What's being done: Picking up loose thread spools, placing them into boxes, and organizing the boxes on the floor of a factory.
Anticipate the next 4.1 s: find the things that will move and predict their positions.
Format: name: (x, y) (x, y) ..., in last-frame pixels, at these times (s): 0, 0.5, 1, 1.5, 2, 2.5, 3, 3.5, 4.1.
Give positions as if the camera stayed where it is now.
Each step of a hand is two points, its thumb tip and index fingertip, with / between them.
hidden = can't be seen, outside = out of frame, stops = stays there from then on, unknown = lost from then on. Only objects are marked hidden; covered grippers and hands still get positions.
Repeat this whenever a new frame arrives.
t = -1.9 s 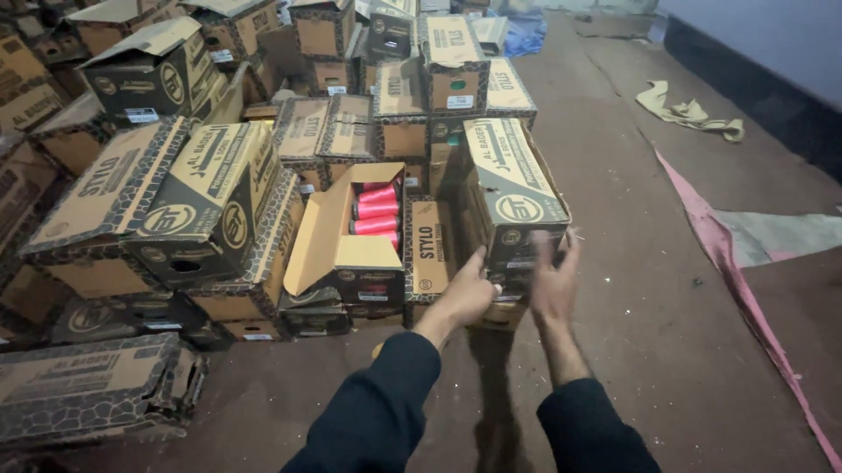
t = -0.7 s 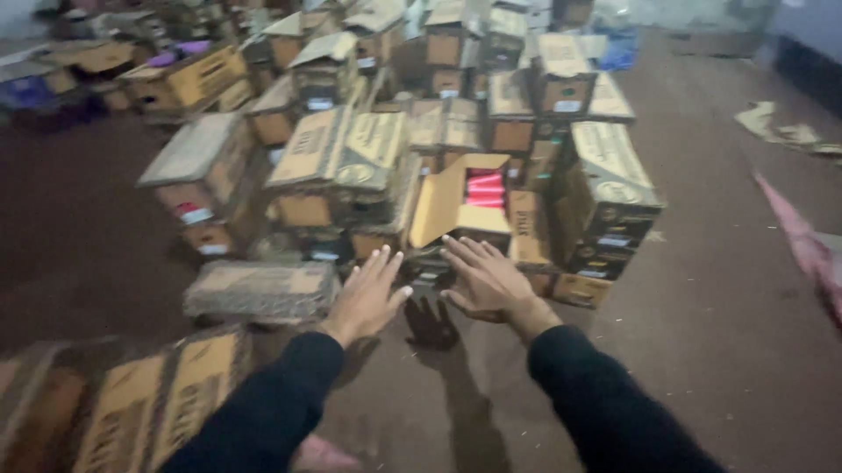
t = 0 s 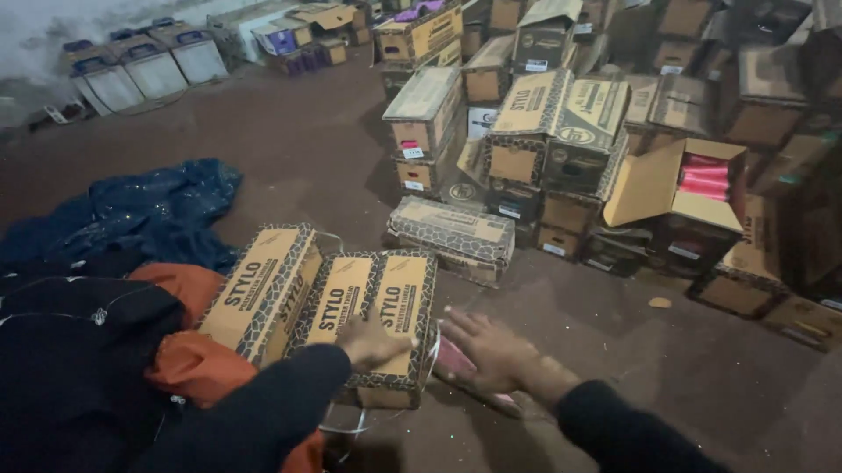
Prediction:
Stylo box of orange spools: (399, 322) (392, 320) (394, 322) (397, 325) (399, 318) (436, 341) (530, 314) (535, 307) (545, 292)
left hand: (416, 341)/(375, 304) (393, 317)/(375, 291) (423, 326)/(424, 293) (433, 323)/(420, 296) (429, 341)/(399, 296) (461, 357)/(442, 310) (548, 333)/(519, 291) (528, 322)/(515, 280) (534, 302)/(530, 270)
right hand: (444, 372)/(438, 325) (430, 370)/(415, 332) (426, 366)/(420, 347) (421, 365)/(421, 354) (388, 387)/(423, 350) (423, 372)/(448, 353) (509, 342)/(543, 331) (518, 337)/(537, 354) (524, 324)/(532, 338)

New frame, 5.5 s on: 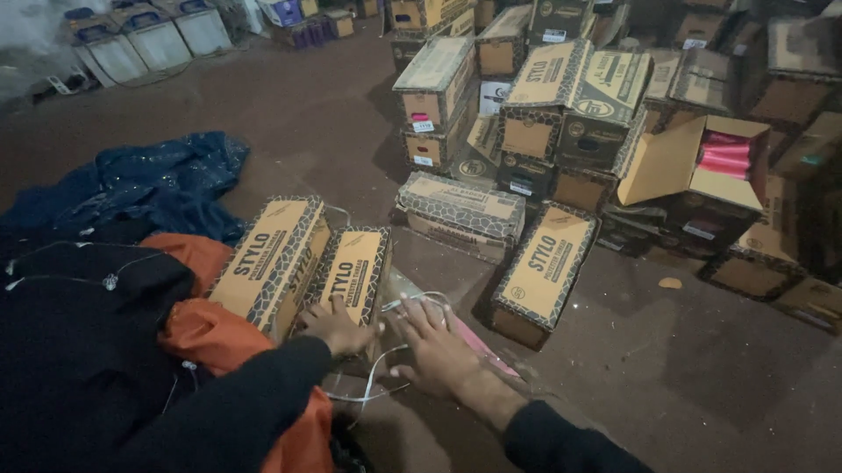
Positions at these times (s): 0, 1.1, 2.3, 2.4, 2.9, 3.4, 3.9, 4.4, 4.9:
Stylo box with white label: (346, 289) (424, 306) (420, 308) (424, 307) (421, 313) (429, 293) (459, 258) (489, 216) (537, 248)
left hand: (387, 325)/(333, 293) (438, 337)/(419, 299) (447, 318)/(416, 288) (451, 324)/(412, 289) (459, 329)/(412, 283) (470, 275)/(422, 231) (484, 273)/(452, 224) (462, 266)/(472, 201) (496, 246)/(547, 222)
right hand: (390, 373)/(390, 310) (441, 368)/(436, 322) (448, 345)/(439, 327) (447, 347)/(442, 323) (445, 333)/(445, 320) (453, 281)/(447, 289) (584, 237)/(582, 266) (582, 224)/(602, 235) (589, 266)/(614, 284)

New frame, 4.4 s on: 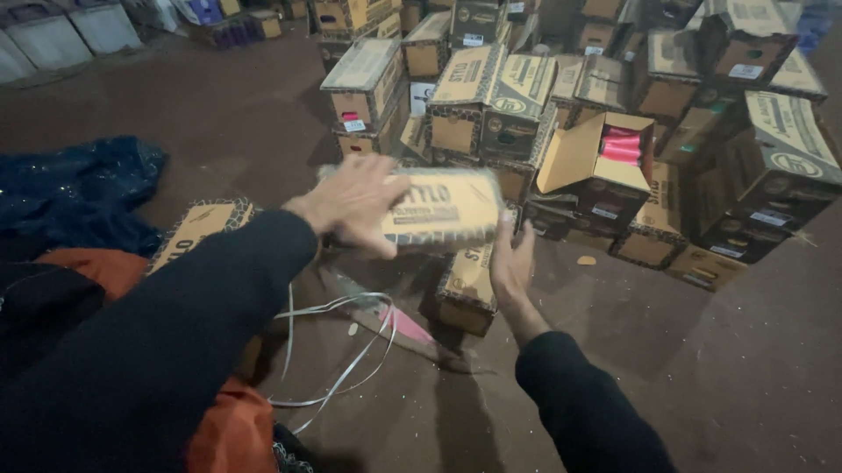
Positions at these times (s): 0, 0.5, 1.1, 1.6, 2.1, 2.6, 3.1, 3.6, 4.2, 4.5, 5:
Stylo box with white label: (421, 210) (472, 237) (475, 244) (478, 241) (574, 228) (698, 252) (707, 253) (696, 247) (699, 203) (705, 195) (688, 184)
left hand: (397, 260)/(403, 197) (433, 239)/(477, 213) (437, 250)/(437, 273) (481, 247)/(458, 270) (558, 278)/(508, 247) (683, 293)/(636, 253) (710, 278)/(663, 257) (663, 236)/(639, 262) (627, 287)/(642, 253) (598, 292)/(626, 255) (597, 282)/(620, 236)
right hand: (505, 212)/(525, 222) (516, 251)/(539, 266) (493, 264)/(493, 287) (505, 252)/(492, 281) (586, 307)/(574, 275) (685, 335)/(677, 299) (695, 317)/(689, 293) (698, 276)/(687, 290) (674, 251)/(688, 261) (656, 261)/(687, 243) (640, 260)/(667, 228)

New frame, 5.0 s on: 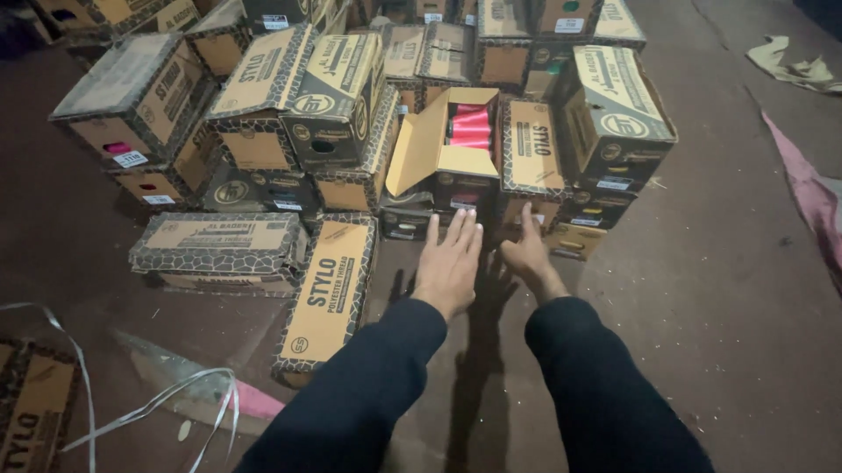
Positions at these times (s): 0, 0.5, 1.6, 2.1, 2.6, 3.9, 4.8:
Stylo box of light pink spools: outside outside outside outside outside (168, 440) (192, 429)
white plastic strap: (164, 398) (164, 398) (164, 398) (164, 398) (164, 398) (243, 409) (245, 389)
left hand: (466, 286)/(479, 229) (450, 296)/(453, 239) (147, 384)/(142, 329) outside (10, 416)/outside (204, 378)/(201, 336) (232, 392)/(230, 325)
right hand: (509, 246)/(528, 205) (508, 249)/(514, 207) (210, 373)/(212, 336) (151, 460)/(109, 435) (189, 442)/(147, 419) (291, 437)/(239, 423) (304, 388)/(303, 372)

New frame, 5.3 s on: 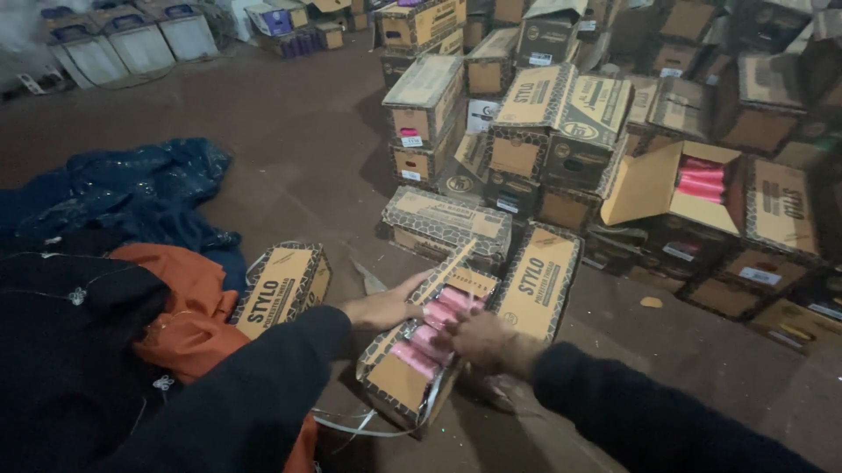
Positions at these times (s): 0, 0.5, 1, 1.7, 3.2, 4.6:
Stylo box of light pink spools: (424, 339) (430, 338) (422, 343) (426, 342) (445, 333) (588, 292)
white plastic strap: (441, 348) (463, 331) (442, 302) (344, 324) (407, 318) (407, 318)
left hand: (439, 311)/(439, 272) (448, 349)/(453, 301) (425, 320)/(421, 345) (336, 259)/(337, 255) (472, 342)/(455, 286) (653, 281)/(541, 235)
right hand: (461, 363)/(438, 337) (515, 276)/(515, 264) (453, 290)/(458, 284) (447, 336)/(459, 315) (413, 369)/(442, 344) (575, 322)/(640, 305)

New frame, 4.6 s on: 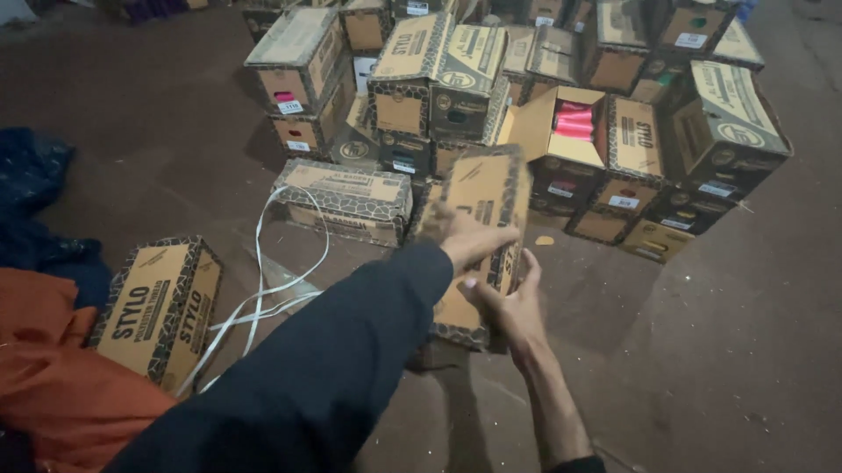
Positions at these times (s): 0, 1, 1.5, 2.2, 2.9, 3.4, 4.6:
Stylo box of light pink spools: (476, 243) (497, 237) (459, 265) (511, 268) (498, 256) stops
left hand: (530, 223)/(432, 194) (414, 226)/(479, 180) (439, 192)/(425, 221) (507, 302)/(476, 256) (451, 327)/(468, 293) (340, 299)/(346, 255) (217, 288)/(172, 260)
right hand: (467, 274)/(528, 248) (558, 230)/(496, 213) (509, 235)/(478, 248) (517, 277)/(539, 255) (486, 328)/(495, 274) (370, 330)/(367, 283) (277, 357)/(259, 320)

